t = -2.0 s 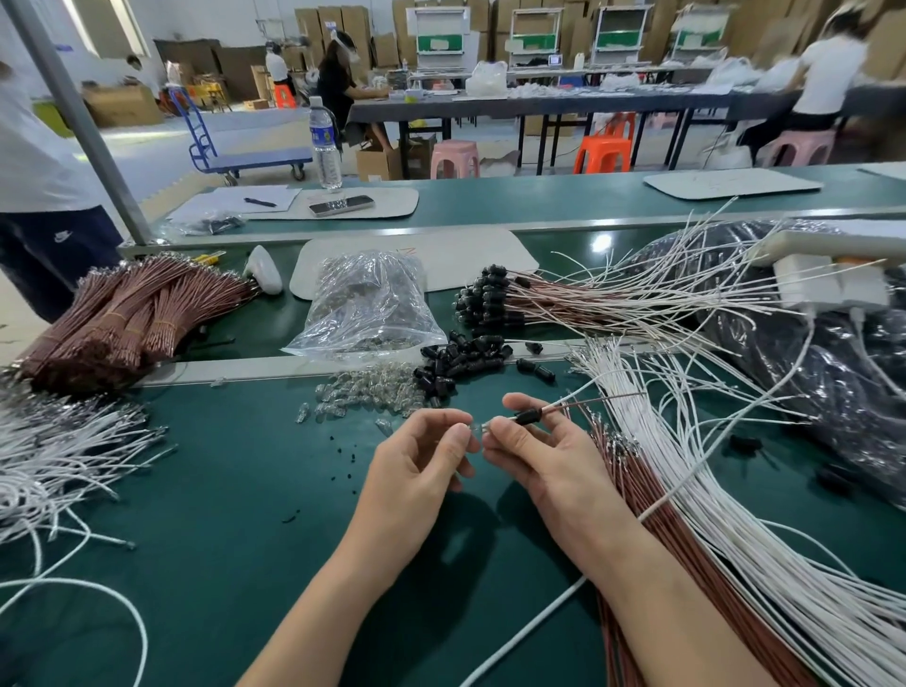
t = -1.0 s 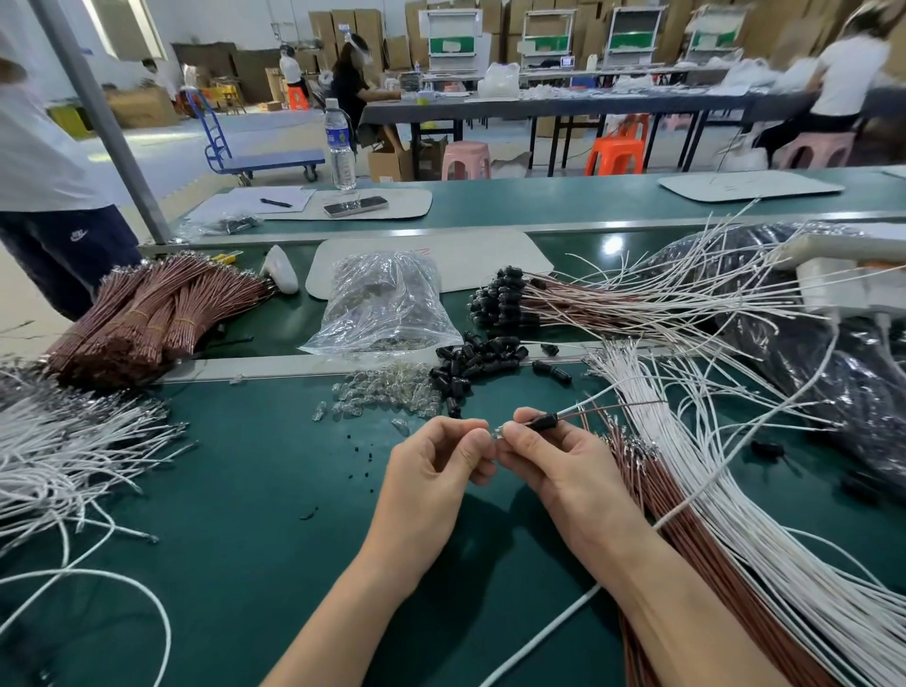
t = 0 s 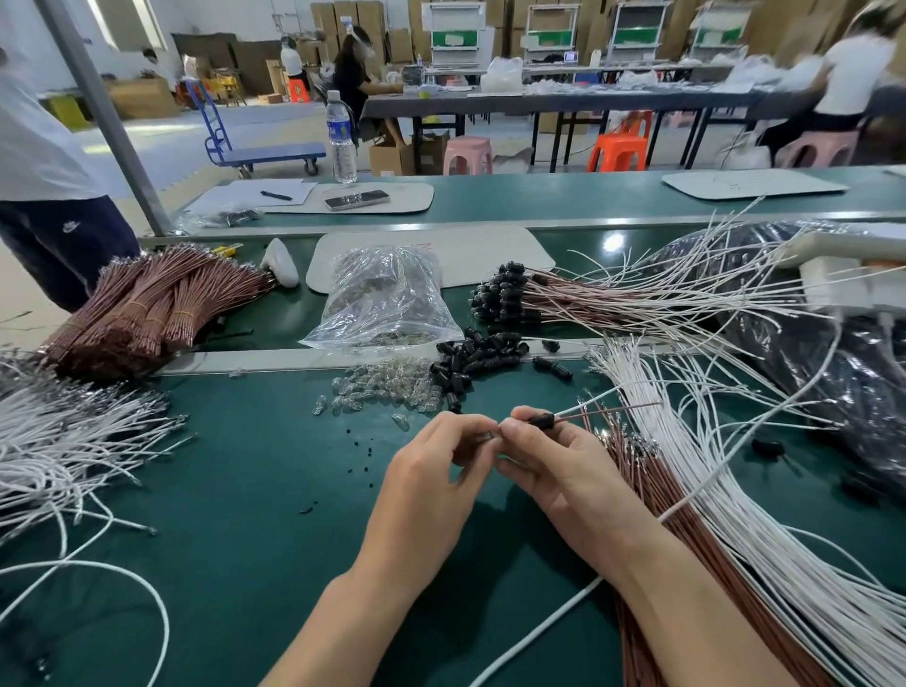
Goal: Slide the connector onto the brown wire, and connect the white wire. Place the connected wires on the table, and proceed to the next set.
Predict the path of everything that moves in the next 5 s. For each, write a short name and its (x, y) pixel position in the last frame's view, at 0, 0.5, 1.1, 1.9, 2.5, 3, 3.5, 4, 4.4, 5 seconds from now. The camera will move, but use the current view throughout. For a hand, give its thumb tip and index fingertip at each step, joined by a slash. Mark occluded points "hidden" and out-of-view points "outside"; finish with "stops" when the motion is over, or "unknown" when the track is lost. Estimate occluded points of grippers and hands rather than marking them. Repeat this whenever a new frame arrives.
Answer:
black connector with brown and white wires: (542, 421) (543, 427) (552, 424) (518, 406) (502, 420) (488, 426) (493, 420) (482, 425) (478, 430) (470, 429)
small clear plastic insert: (484, 438) (489, 437) (496, 436) (474, 421) (476, 428) hidden hidden hidden hidden hidden
left hand: (493, 447)/(498, 429) (493, 448)/(498, 427) (499, 445)/(496, 421) (475, 431)/(475, 422) (485, 437)/(483, 425) (480, 442)/(480, 418) (484, 429)/(480, 417) (483, 424)/(454, 459) (480, 427)/(459, 456) (483, 428)/(450, 451)
right hand: (508, 427)/(507, 412) (507, 431)/(504, 418) (511, 428)/(515, 421) (531, 404)/(509, 403) (516, 405)/(498, 422) (498, 418)/(486, 429) (516, 410)/(506, 399) (500, 419)/(489, 415) (502, 419)/(489, 423) (497, 421)/(493, 422)

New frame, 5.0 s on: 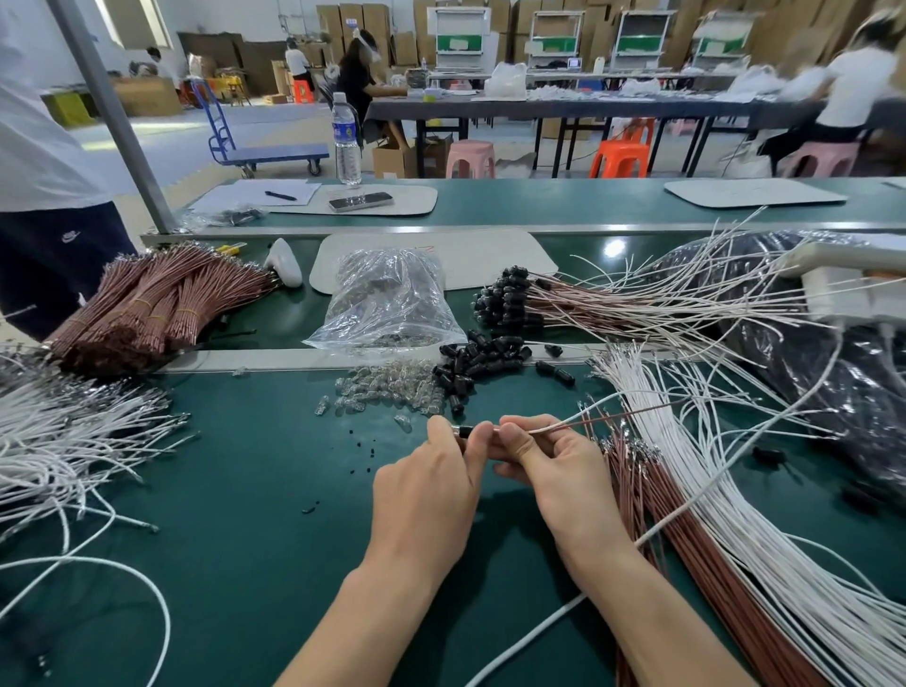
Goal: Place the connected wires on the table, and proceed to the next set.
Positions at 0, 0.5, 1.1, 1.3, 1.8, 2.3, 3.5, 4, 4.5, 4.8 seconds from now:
black connector with brown and white wires: (473, 432) (471, 434) (473, 432) (473, 432) (464, 427) (462, 428) (480, 440) (425, 402) (476, 294) (531, 271)
left hand: (486, 432)/(453, 454) (482, 438)/(455, 455) (492, 429)/(487, 433) (492, 430)/(485, 434) (480, 426)/(464, 440) (476, 430)/(463, 444) (465, 424)/(448, 453) (401, 382)/(416, 427) (455, 296)/(467, 295) (521, 266)/(516, 274)
right hand: (501, 425)/(496, 426) (507, 421)/(495, 429) (498, 418)/(479, 428) (502, 416)/(481, 431) (495, 420)/(475, 421) (493, 424)/(476, 416) (482, 427)/(461, 424) (516, 413)/(499, 405) (674, 263)/(652, 254) (666, 273)/(658, 283)

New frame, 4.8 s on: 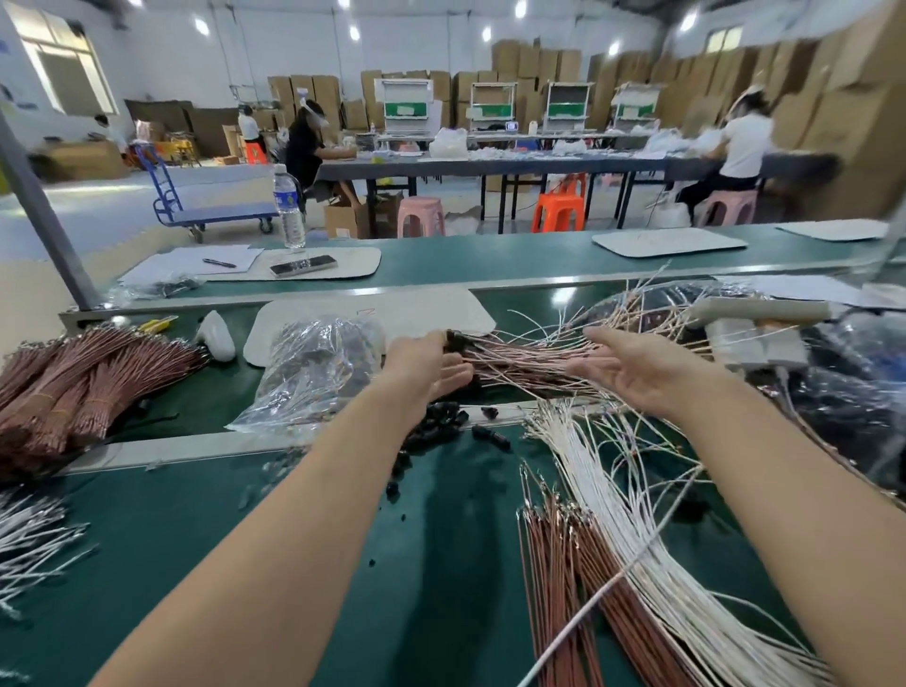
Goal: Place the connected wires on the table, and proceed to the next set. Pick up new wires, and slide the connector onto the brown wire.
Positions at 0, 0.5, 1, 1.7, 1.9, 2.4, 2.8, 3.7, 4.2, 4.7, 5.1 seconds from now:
brown wire: hidden hidden (528, 557) (284, 477) (266, 468) (335, 480) (346, 476) (386, 491) (481, 476) (663, 460) (788, 504)
black connector: hidden hidden hidden hidden (392, 473) (461, 474) (471, 471) (423, 496) (434, 489) (596, 437) (692, 453)
left hand: (446, 336)/(443, 343) (544, 540)/(495, 570) (512, 513)/(508, 550) (231, 482)/(240, 468) (222, 478)/(239, 466) (293, 483)/(300, 471) (293, 483)/(302, 468) (351, 500)/(359, 482) (370, 500)/(376, 491) (446, 510)/(455, 508) (614, 482)/(590, 494)
right hand: (579, 337)/(577, 343) (570, 392)/(553, 386) (550, 425)/(536, 407) (384, 456)/(390, 447) (394, 459)/(391, 452) (456, 490)/(450, 457) (477, 476)/(474, 455) (427, 507)/(433, 481) (440, 499)/(444, 474) (592, 440)/(607, 428) (695, 455)/(714, 454)

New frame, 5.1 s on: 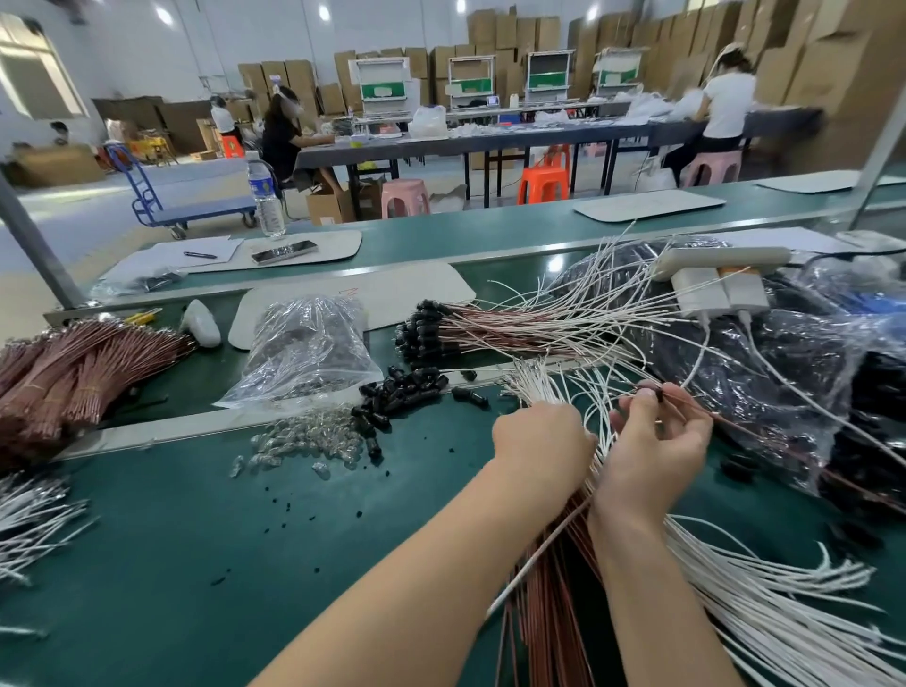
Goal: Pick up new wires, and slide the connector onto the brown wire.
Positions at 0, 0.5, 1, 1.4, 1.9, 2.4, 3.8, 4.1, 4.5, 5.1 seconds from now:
brown wire: (736, 428) (749, 424) (653, 387) (513, 411) (517, 416) (498, 416) (498, 410) (482, 413) (466, 416) (407, 404)
black connector: (651, 391) (662, 384) (565, 366) (428, 430) (451, 416) (436, 430) (435, 429) (419, 433) (403, 446) (331, 437)
white wire: hidden (590, 432) (418, 338) (361, 464) (383, 469) (309, 473) (195, 497) (230, 478) (267, 482) (349, 432)
left hand: (583, 426)/(563, 439) (575, 403)/(575, 425) (319, 318)/(343, 319) (278, 443)/(294, 439) (329, 426)/(346, 413) (400, 445)/(432, 441) (325, 448)/(345, 451) (352, 447)/(366, 450) (391, 454)/(404, 440) (324, 436)/(341, 429)
right hand: (654, 393)/(670, 389) (663, 386)/(683, 379) (565, 373)/(571, 359) (432, 435)/(434, 420) (458, 422)/(455, 407) (439, 434)/(431, 420) (438, 436)/(441, 418) (423, 445)/(422, 424) (411, 448)/(398, 435) (508, 397)/(490, 394)

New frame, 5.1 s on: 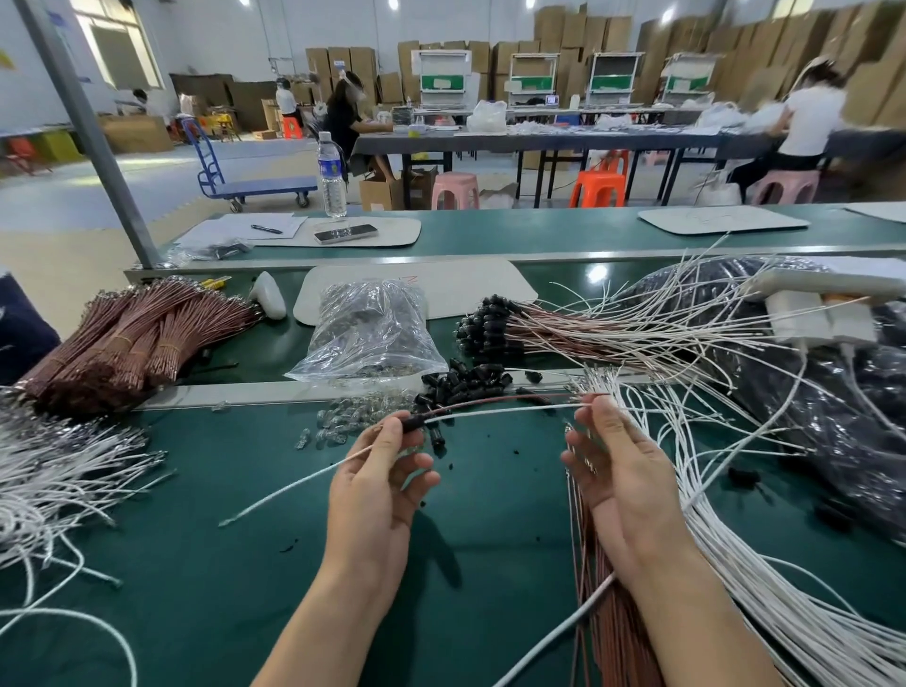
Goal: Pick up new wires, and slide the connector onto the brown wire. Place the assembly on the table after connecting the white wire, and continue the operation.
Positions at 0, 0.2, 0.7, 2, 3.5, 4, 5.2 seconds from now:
brown wire: (488, 399) (472, 390) (499, 397) (554, 425) (557, 425) (559, 422) (581, 424)
black connector: (411, 424) (383, 418) (439, 427) (506, 437) (509, 450) (516, 447) (539, 441)
white wire: (428, 421) (477, 397) (528, 408) (594, 411) (585, 414) (585, 414) (593, 417)
left hand: (404, 421)/(421, 417) (372, 415)/(392, 412) (428, 430)/(445, 424) (449, 443)/(461, 438) (474, 462)/(487, 469) (475, 459)/(485, 472) (391, 444)/(389, 446)
right hand: (595, 406)/(575, 400) (651, 396)/(636, 387) (533, 424)/(515, 430) (520, 435)/(504, 429) (484, 461)/(486, 442) (487, 460)/(494, 434) (510, 452)/(514, 427)

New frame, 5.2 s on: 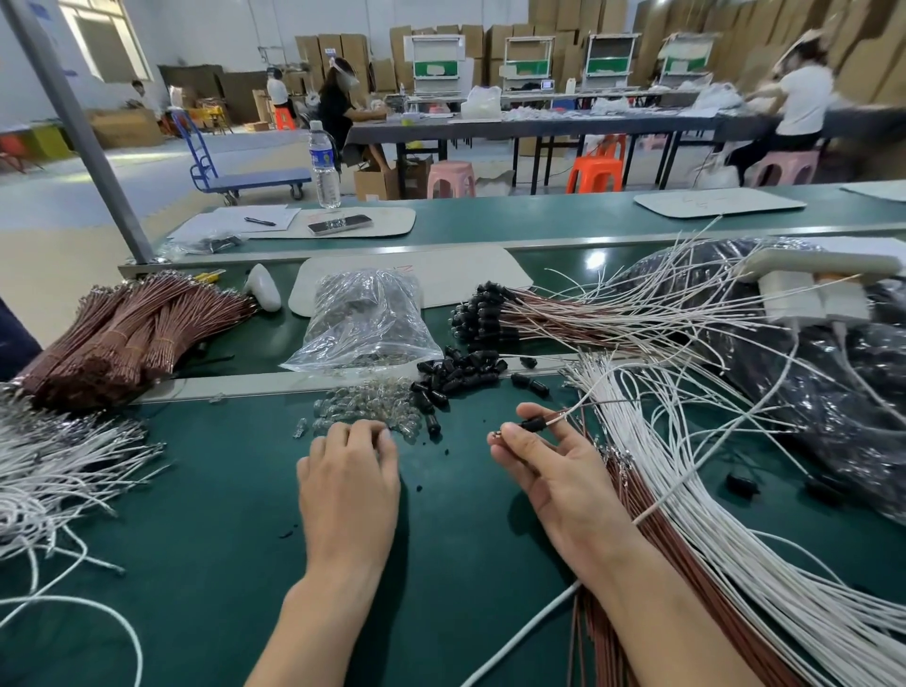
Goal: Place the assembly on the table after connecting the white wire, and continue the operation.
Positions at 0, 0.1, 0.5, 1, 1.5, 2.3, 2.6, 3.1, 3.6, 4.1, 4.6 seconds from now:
brown wire: (573, 405) (574, 407) (569, 407) (575, 407) (574, 408) (576, 414) (576, 415) (572, 421) stops
black connector: (532, 424) (530, 424) (524, 424) (526, 424) (525, 424) (525, 429) (526, 431) (520, 435) (528, 432) (518, 437) (525, 431)
small clear plastic insert: hidden (392, 426) (471, 435) (485, 437) (486, 436) (484, 438) (485, 439) (485, 443) (495, 446) (479, 442) (478, 441)
left hand: (386, 430)/(385, 432) (404, 425)/(419, 435) (455, 434)/(464, 424) (473, 441)/(484, 429) (477, 442)/(487, 435) (475, 444)/(484, 433) (473, 447)/(485, 437) (480, 452)/(488, 439) (492, 460)/(493, 433) (483, 449)/(485, 442) (484, 453)/(480, 439)
right hand: (504, 434)/(508, 411) (504, 434)/(507, 410) (498, 436)/(501, 411) (501, 434)/(507, 410) (500, 435)/(506, 414) (499, 439)/(506, 422) (497, 440)/(506, 425) (495, 444)/(503, 426) (499, 440)/(510, 422) (493, 446)/(494, 427) (496, 438)/(496, 423)

